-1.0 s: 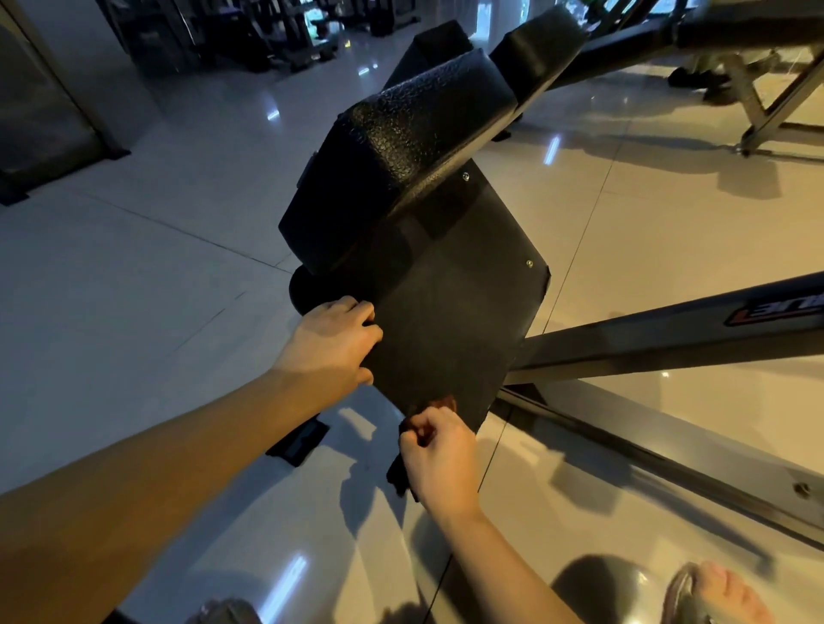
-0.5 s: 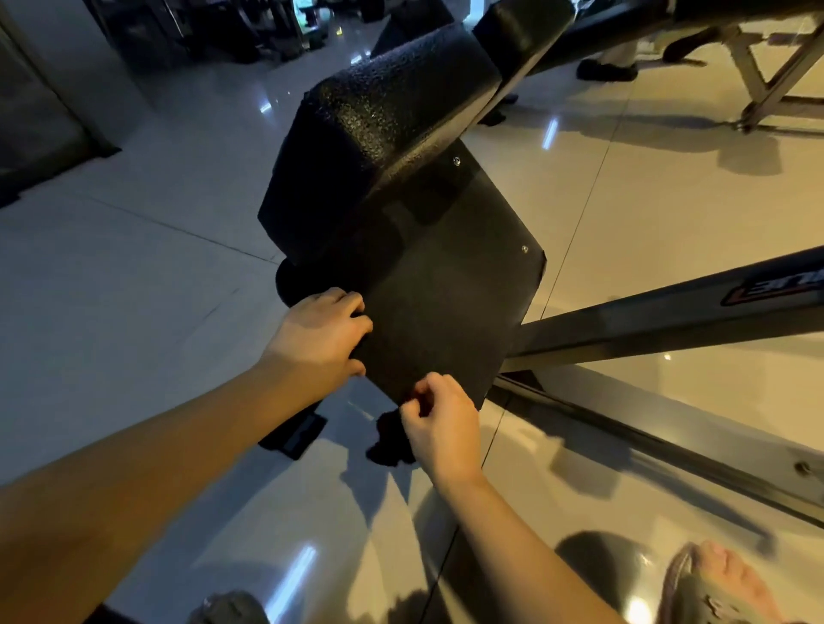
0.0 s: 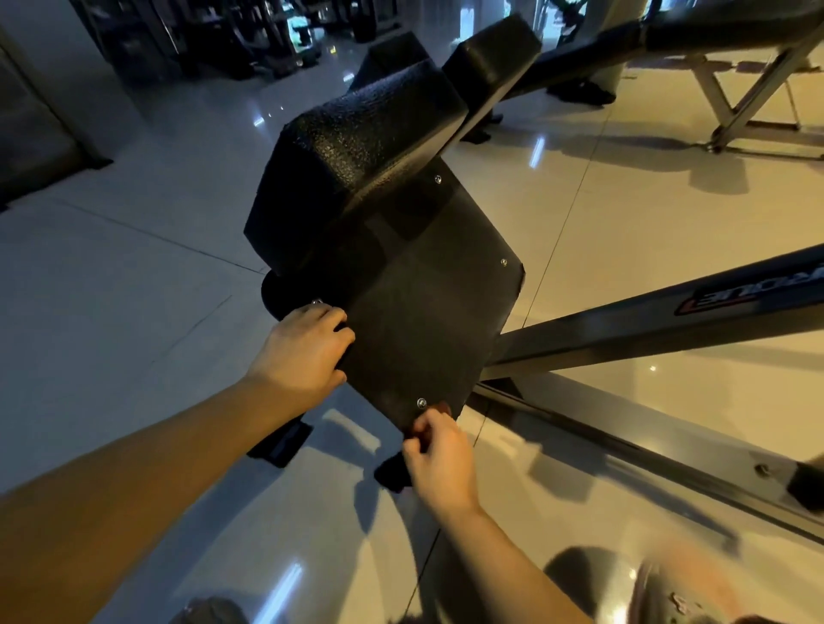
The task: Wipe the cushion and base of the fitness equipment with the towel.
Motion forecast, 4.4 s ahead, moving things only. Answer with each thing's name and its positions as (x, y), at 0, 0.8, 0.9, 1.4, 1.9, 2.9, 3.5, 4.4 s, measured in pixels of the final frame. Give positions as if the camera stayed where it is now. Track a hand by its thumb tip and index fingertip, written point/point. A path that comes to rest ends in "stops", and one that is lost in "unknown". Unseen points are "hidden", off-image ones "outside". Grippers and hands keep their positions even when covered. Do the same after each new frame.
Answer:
dark red towel: (407, 457) (698, 571) outside hidden hidden hidden hidden hidden
left hand: (347, 376)/(351, 335) (692, 493)/(706, 424) outside unknown
right hand: (409, 437)/(409, 436) (799, 522)/(762, 490) outside unknown

